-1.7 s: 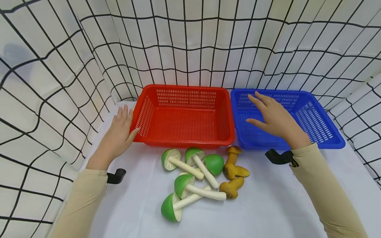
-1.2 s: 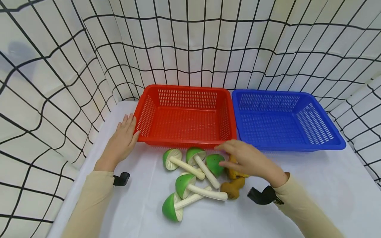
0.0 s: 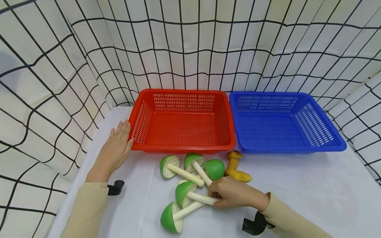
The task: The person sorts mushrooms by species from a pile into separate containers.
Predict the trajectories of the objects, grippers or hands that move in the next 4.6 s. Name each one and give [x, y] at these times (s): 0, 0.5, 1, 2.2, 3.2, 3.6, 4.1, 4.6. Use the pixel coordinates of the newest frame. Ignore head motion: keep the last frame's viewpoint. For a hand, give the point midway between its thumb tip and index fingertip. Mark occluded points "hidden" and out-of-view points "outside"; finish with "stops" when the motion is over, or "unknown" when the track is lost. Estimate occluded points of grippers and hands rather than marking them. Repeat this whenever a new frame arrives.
green-capped mushroom with white stem: [195, 196] [192, 186] [192, 166] [185, 121] [188, 129] [189, 130] stops
right hand: [206, 201] [205, 190] [204, 169] [191, 135] stops

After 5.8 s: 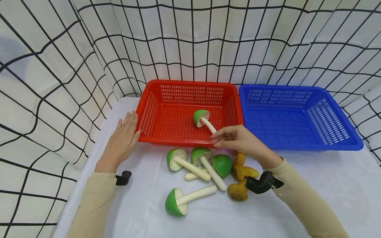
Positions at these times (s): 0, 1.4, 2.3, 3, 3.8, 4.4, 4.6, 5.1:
green-capped mushroom with white stem: [186, 198] [186, 198] [186, 198] [187, 197] [187, 195] [187, 193] [187, 193] [188, 190]
right hand: [206, 142] [205, 183] [197, 191] [199, 191] [198, 192] [199, 191] stops

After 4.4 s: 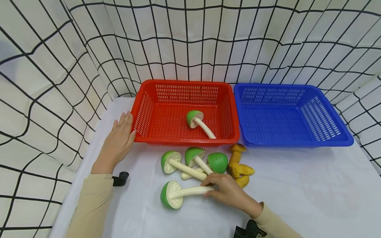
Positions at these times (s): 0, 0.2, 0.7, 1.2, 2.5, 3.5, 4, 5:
green-capped mushroom with white stem: [183, 192] [183, 192] [184, 189] [185, 188] [187, 177] [190, 161] [189, 150] [184, 132]
right hand: [195, 190] [196, 190] [197, 188] [197, 188] [203, 179] [207, 166] [207, 156] [201, 140]

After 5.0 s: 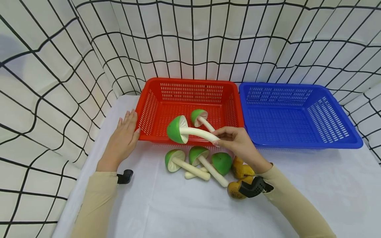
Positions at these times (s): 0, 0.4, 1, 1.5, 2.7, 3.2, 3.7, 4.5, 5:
green-capped mushroom with white stem: [189, 131] [188, 128] [187, 124] [185, 121] [185, 123] [186, 126] [185, 125] [186, 129] [188, 133]
right hand: [205, 139] [204, 136] [201, 132] [199, 129] [194, 127] [193, 128] [192, 128] [192, 130] [192, 125]

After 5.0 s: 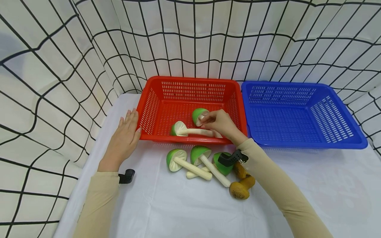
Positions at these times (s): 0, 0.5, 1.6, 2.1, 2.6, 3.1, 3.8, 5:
right hand: [194, 125] [196, 125] [214, 147] [221, 160] [222, 170] [220, 176] [218, 178] [215, 180]

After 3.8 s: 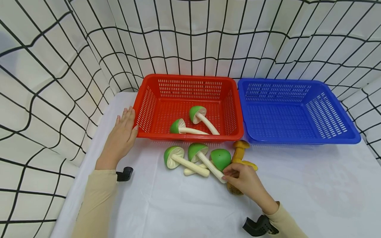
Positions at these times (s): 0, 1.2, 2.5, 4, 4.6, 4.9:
green-capped mushroom with white stem: [205, 160] [205, 160] [203, 159] [198, 157] [197, 156] [196, 155]
right hand: [216, 175] [212, 177] [208, 175] [210, 174] [210, 171] [209, 170]

